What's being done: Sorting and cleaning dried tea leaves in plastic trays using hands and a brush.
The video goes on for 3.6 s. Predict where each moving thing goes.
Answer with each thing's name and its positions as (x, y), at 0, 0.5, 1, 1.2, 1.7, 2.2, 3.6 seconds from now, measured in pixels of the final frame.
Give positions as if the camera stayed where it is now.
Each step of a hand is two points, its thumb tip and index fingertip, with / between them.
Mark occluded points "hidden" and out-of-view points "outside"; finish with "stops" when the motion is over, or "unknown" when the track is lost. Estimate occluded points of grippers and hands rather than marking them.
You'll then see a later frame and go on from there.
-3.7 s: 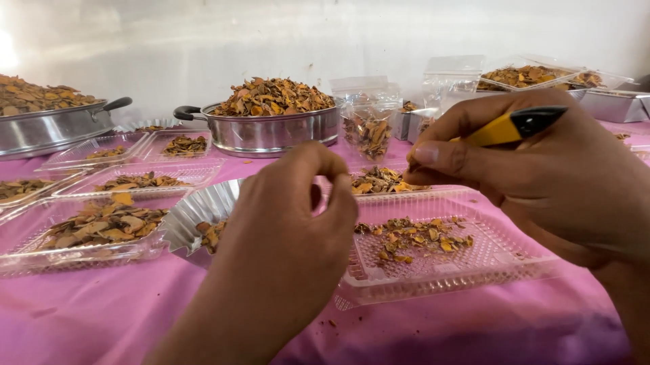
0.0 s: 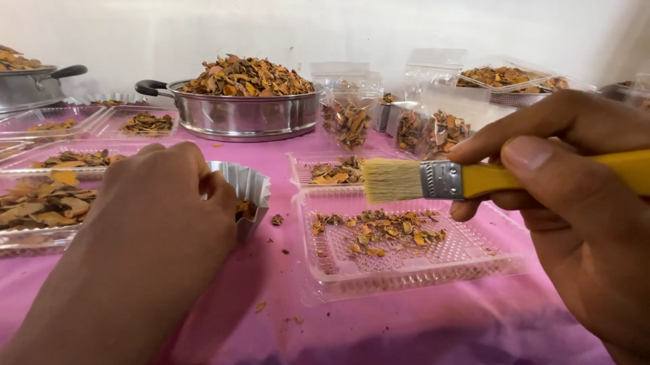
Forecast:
yellow-handled paintbrush: hidden (513, 167) (516, 184) (513, 186) (507, 198) (492, 204) (479, 203)
left hand: (212, 185)/(201, 218) (385, 239)/(353, 282) (365, 243)/(315, 310) (360, 217)/(325, 262) (364, 243)/(338, 244) (382, 263)/(343, 270) (347, 186)/(323, 214)

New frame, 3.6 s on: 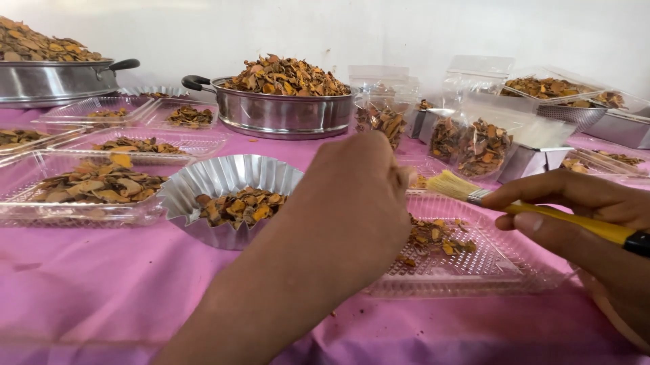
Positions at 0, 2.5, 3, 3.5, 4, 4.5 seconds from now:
yellow-handled paintbrush: (523, 211) hidden hidden (557, 118) (484, 194) (519, 139)
small dried tea leaf piece: (417, 180) (425, 157) hidden hidden hidden hidden
small dried tea leaf piece: hidden hidden hidden hidden (438, 238) (454, 161)
left hand: (396, 182)/(376, 204) (418, 162)/(424, 196) (387, 159)/(362, 169) (287, 136)/(272, 163) (248, 192)/(267, 162) (411, 174)/(401, 186)

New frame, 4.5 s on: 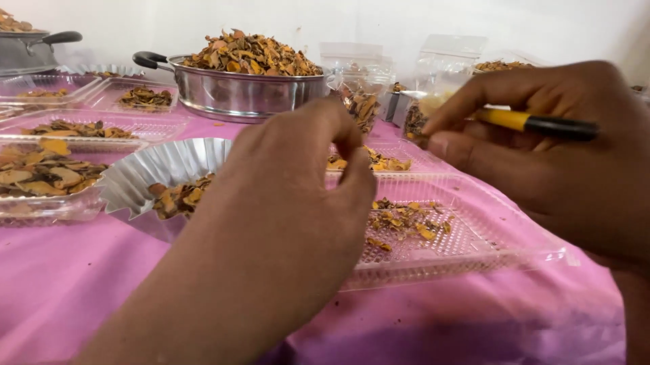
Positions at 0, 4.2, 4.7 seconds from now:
yellow-handled paintbrush: (487, 116) (499, 99) (487, 186)
small dried tea leaf piece: (422, 141) hidden (324, 103)
left hand: (378, 155)/(368, 169) (362, 175)/(346, 192) (343, 127)/(326, 139)
right hand: (415, 141)/(415, 132) (541, 78)/(525, 28) (497, 162)/(465, 134)

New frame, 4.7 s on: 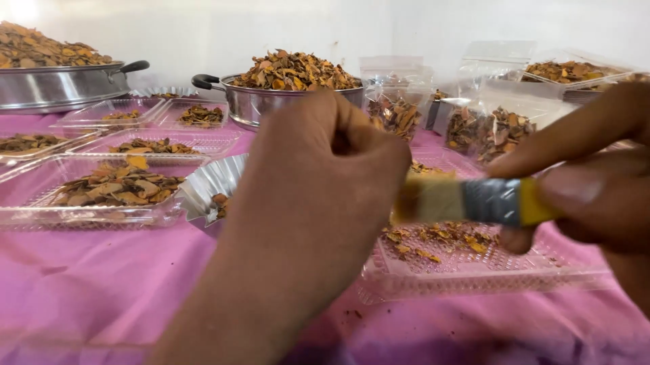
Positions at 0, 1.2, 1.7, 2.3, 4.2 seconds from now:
yellow-handled paintbrush: (543, 200) (576, 179) (573, 182) (617, 165) (522, 161)
left hand: (395, 145)/(380, 157) (360, 217)/(378, 210) (383, 214)/(388, 216) (441, 161)/(442, 186) (454, 164)/(463, 183)
right hand: (555, 176)/(518, 147) (551, 182)/(538, 164) (556, 185)/(545, 165) (630, 141)/(590, 118) (465, 172)/(463, 170)

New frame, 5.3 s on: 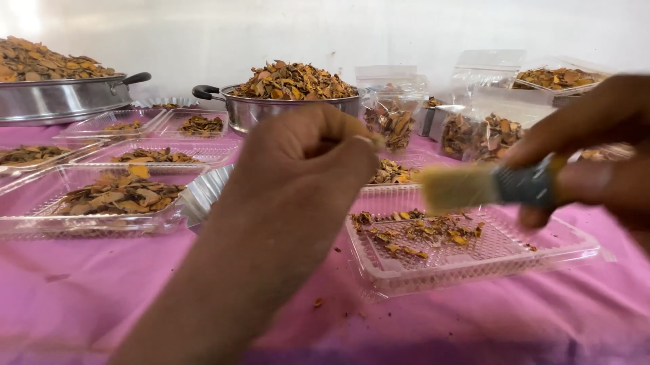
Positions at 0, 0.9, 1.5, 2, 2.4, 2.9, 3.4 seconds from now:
yellow-handled paintbrush: (564, 182) (433, 175) (514, 92) (490, 125) (474, 149) (455, 175) (461, 174)
left hand: (354, 153)/(361, 175) (281, 182)/(275, 208) (284, 185)/(276, 199) (367, 242)/(345, 270) (359, 279)/(388, 268) (360, 278)/(344, 304) (368, 258)/(357, 289)
right hand: (571, 140)/(544, 114) (428, 218)/(378, 217) (478, 179)/(460, 190) unknown

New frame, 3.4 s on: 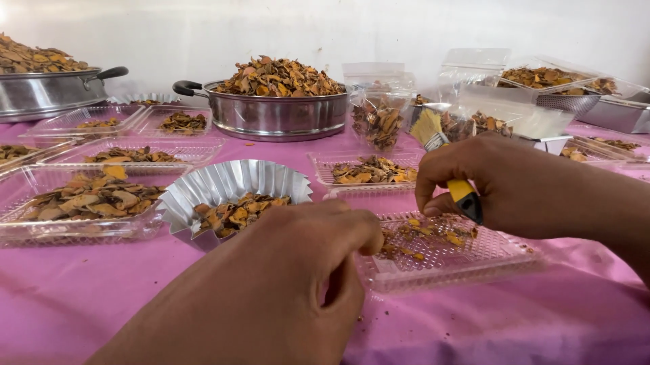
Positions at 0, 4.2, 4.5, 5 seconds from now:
yellow-handled paintbrush: (450, 170) hidden hidden (526, 151)
left hand: (359, 256)/(349, 288) (420, 166)/(400, 198) (416, 160)/(407, 191) (303, 175)/(292, 204)

